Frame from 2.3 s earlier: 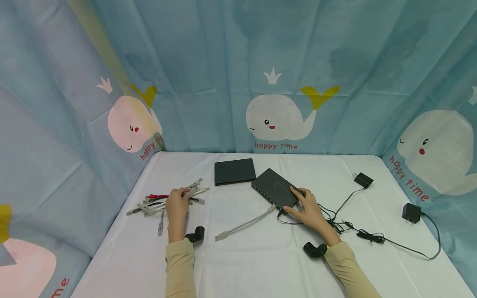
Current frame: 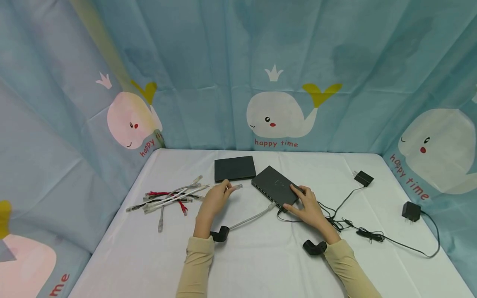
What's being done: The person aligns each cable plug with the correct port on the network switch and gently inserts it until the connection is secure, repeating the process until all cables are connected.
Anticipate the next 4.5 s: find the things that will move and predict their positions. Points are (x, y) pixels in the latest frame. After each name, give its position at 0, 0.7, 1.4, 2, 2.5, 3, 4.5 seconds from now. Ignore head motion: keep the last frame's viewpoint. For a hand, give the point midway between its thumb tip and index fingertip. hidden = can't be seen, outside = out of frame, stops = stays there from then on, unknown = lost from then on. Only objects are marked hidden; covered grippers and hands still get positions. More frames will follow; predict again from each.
gray ethernet cable: (217, 199) (231, 207) (235, 212) (238, 214) (238, 218) stops
left hand: (229, 191) (240, 197) (251, 203) (256, 204) (259, 204) stops
right hand: (284, 197) (285, 197) (285, 197) (284, 196) (284, 197) (285, 194) (274, 185)

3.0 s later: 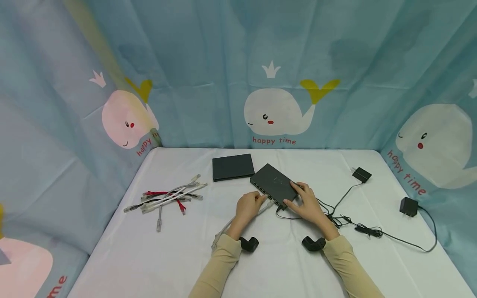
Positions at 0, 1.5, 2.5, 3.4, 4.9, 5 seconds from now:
left hand: (259, 201) (260, 201) (250, 199) (213, 187) (200, 183) (200, 182)
right hand: (284, 192) (273, 183) stops

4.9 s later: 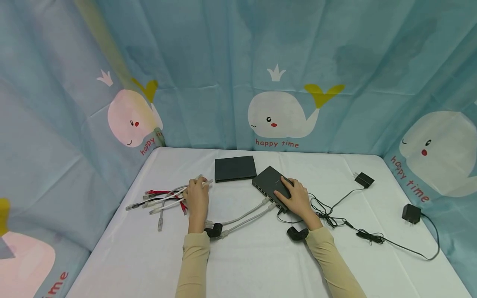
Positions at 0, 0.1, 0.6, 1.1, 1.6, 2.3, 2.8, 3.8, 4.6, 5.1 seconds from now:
white ethernet cable: (180, 193) (182, 192) (187, 192) (194, 202) (203, 206) (215, 212) (227, 213) (235, 217) stops
left hand: (202, 183) (203, 182) (212, 180) (216, 181) (226, 183) (240, 186) (250, 191) (253, 195) stops

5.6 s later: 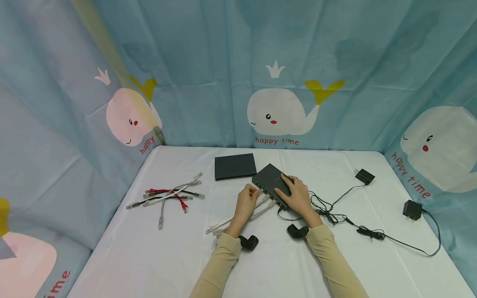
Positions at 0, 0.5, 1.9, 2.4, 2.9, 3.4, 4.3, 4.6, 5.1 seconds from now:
left hand: (253, 192) (254, 192) (256, 191) (256, 192) (257, 191) (257, 191) (234, 183) (222, 180) (200, 181)

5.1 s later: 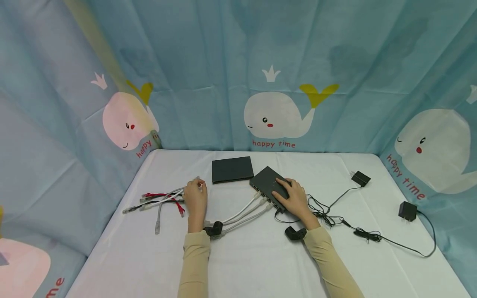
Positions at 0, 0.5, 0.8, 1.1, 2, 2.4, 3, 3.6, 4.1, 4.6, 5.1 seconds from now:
light gray ethernet cable: (172, 196) (172, 196) (172, 196) (172, 196) (172, 197) (174, 199) (177, 203) (181, 203) (190, 198) (207, 196) (222, 196)
left hand: (198, 184) (190, 187) (185, 188) (182, 189) (179, 188) (184, 189) (188, 190) (192, 185) (200, 182) (219, 182) (233, 182)

